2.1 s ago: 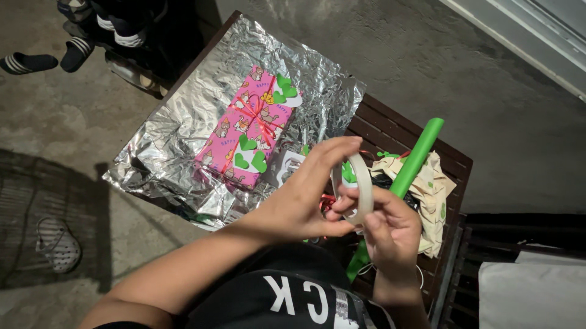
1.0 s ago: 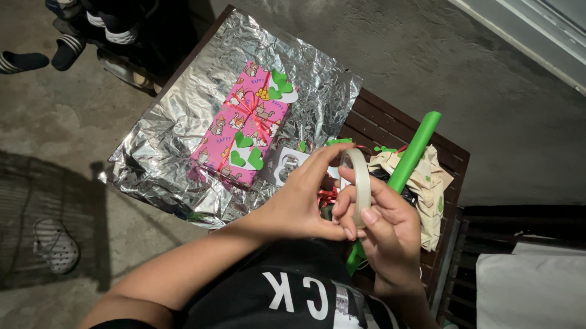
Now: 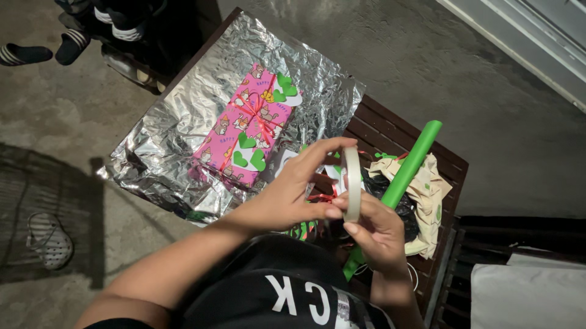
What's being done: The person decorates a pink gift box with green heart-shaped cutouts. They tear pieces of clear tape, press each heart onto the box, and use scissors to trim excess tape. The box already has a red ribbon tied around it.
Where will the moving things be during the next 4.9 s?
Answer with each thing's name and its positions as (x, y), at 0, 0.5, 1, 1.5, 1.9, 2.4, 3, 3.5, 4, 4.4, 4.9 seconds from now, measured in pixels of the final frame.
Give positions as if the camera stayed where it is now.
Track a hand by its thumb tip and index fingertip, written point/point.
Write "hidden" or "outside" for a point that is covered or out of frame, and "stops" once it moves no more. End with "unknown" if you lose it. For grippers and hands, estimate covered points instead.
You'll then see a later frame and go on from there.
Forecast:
roll of clear tape: (351, 183) (350, 186) (353, 184) (348, 181) (348, 182) (344, 177) (350, 178) (351, 181) (336, 164) (335, 160) (335, 158)
left hand: (345, 219)/(350, 142) (349, 225)/(350, 145) (347, 215)/(354, 147) (345, 226)/(346, 136) (344, 213)/(354, 152) (349, 215)/(333, 134) (352, 217)/(342, 150) (354, 225)/(345, 151) (342, 201)/(323, 127) (339, 196)/(324, 126) (340, 184)/(322, 126)
right hand: (349, 224)/(340, 202) (358, 215)/(343, 189) (362, 197)/(345, 189) (352, 220)/(341, 198) (366, 215)/(345, 201) (363, 201)/(342, 180) (359, 193)/(338, 171) (355, 192)/(339, 173) (354, 185)/(336, 174) (351, 171)/(335, 161) (302, 189)/(346, 146)

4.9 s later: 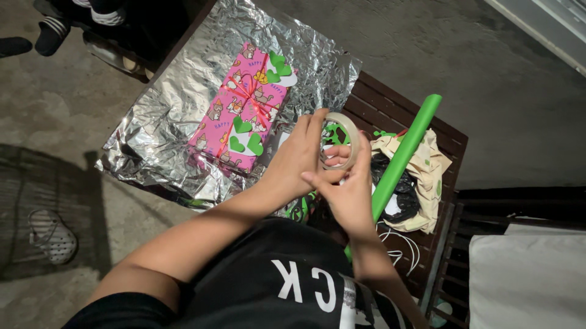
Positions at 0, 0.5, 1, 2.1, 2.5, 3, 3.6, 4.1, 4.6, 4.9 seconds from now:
roll of clear tape: (338, 143) (340, 151) (339, 151) (337, 158) (334, 169) (332, 186) (318, 184) (302, 184) (302, 180) (296, 183)
left hand: (344, 170)/(323, 111) (347, 183)/(336, 117) (346, 181)/(333, 115) (345, 191)/(332, 112) (338, 170)/(347, 153) (332, 176)/(333, 170) (321, 167)/(322, 156) (304, 172)/(310, 159) (299, 175)/(304, 167) (294, 168)/(294, 163)
right hand: (305, 177)/(349, 130) (363, 158)/(338, 164) (356, 167)/(339, 158) (348, 170)/(333, 155) (335, 173)/(331, 160) (332, 189)/(329, 176) (318, 184)/(313, 174) (305, 181)/(299, 172) (300, 180)/(295, 171) (293, 183)/(291, 169)

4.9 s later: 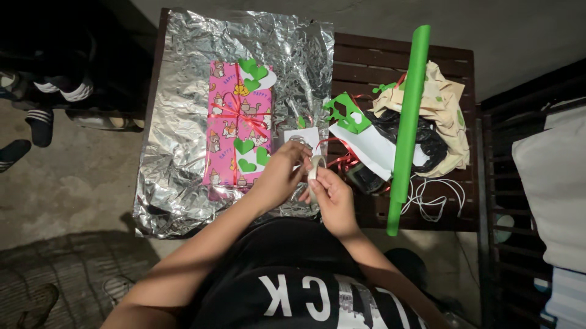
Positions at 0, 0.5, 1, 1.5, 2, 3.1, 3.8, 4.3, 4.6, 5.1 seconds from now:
roll of clear tape: (315, 177) (313, 180) (321, 159) (324, 144) (343, 153) (323, 201) (302, 180) stops
black-handled scissors: hidden hidden (343, 183) (354, 184) (422, 158) (371, 185) (317, 148) (293, 159) (291, 153) (308, 161)
left hand: (307, 167)/(305, 163) (304, 168)/(308, 154) (320, 147)/(319, 137) (313, 121)/(310, 112) (333, 125)/(337, 117) (306, 176)/(310, 157) (276, 141)/(274, 141) (277, 137)/(278, 139) (272, 131)/(276, 133) (281, 135)/(277, 136)
right hand: (312, 182)/(304, 169) (318, 171)/(311, 169) (333, 201)/(338, 191) (349, 198)/(354, 198) (397, 186)/(414, 152) (376, 211)/(376, 192) (308, 175)/(316, 165) (302, 173)/(310, 162) (315, 165)/(318, 159) (326, 186)/(328, 191)

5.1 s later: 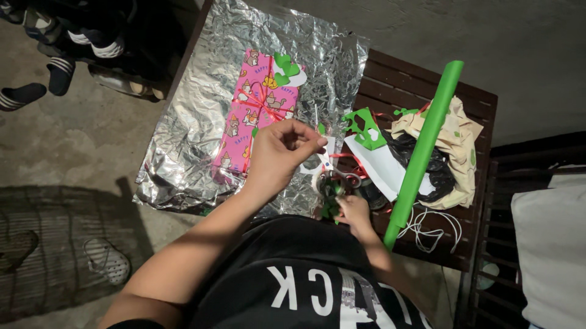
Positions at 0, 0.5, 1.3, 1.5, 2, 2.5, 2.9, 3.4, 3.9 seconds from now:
piece of clear tape: (324, 146) (344, 159) (369, 154) (366, 152) (364, 144) (345, 142) (311, 148) (340, 186) (359, 205)
left hand: (320, 142)/(315, 141) (336, 159)/(317, 137) (359, 188)/(347, 168) (359, 192)/(349, 173) (353, 187)/(341, 165) (332, 165)/(313, 152) (300, 147)/(278, 133) (342, 187)/(317, 139) (358, 209)/(330, 150)
right hand: (336, 198)/(336, 203) (361, 163)/(360, 149) (374, 157)/(373, 150) (375, 158)/(374, 148) (360, 173)/(367, 145) (343, 179)/(347, 148) (323, 185)/(320, 167) (350, 186)/(343, 183) (363, 203)/(357, 203)

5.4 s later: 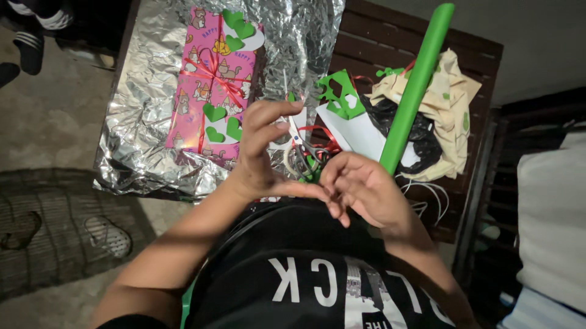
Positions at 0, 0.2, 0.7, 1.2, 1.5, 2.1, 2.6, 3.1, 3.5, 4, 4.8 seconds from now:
piece of clear tape: (328, 195) (350, 191) (375, 221) (365, 238) (369, 179) (345, 139) (342, 142) (344, 132) (354, 116) (326, 100) (285, 137)
green paper heart: (291, 97) (291, 97) (291, 97) (291, 97) (291, 97) (291, 97) (291, 97) (291, 97) (293, 95) (322, 117) (305, 147)
left hand: (327, 195)/(286, 130) (347, 190)/(302, 139) (376, 221)/(334, 182) (365, 233)/(349, 217) (367, 196)/(366, 188) (348, 137)/(334, 149) (338, 139)/(331, 149) (296, 101)/(288, 95) (287, 95)/(286, 91) (319, 113)/(320, 86) (266, 153)/(259, 147)
right hand: (338, 179)/(330, 181) (362, 177)/(356, 173) (379, 209)/(372, 212) (368, 229)/(344, 227) (370, 173)/(348, 175) (346, 149)/(348, 136) (344, 148)/(342, 144) (354, 120)/(349, 120) (363, 117)/(361, 106) (330, 116)/(333, 89) (294, 146)/(302, 132)

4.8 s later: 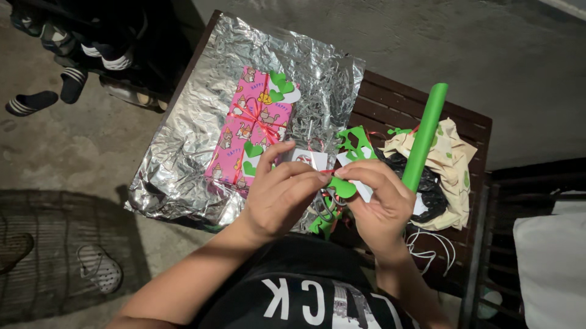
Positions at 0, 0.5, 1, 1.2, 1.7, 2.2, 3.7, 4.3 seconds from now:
green paper heart: (342, 186) (335, 181) (314, 166) (314, 166) (305, 119) (292, 110) (289, 108) (294, 102)
left hand: (317, 185)/(320, 178) (320, 184)/(312, 162) (305, 169)/(296, 131) (305, 170)/(295, 131) (263, 148)/(255, 132) (262, 136)/(269, 115) (273, 113)/(278, 100) (202, 122)/(214, 124)
right hand: (336, 183)/(346, 172) (335, 186)/(334, 175) (328, 172)/(326, 153) (322, 167)/(324, 147) (313, 124)/(316, 118) (295, 112)/(303, 111) (301, 114)/(298, 109) (297, 158)/(291, 154)

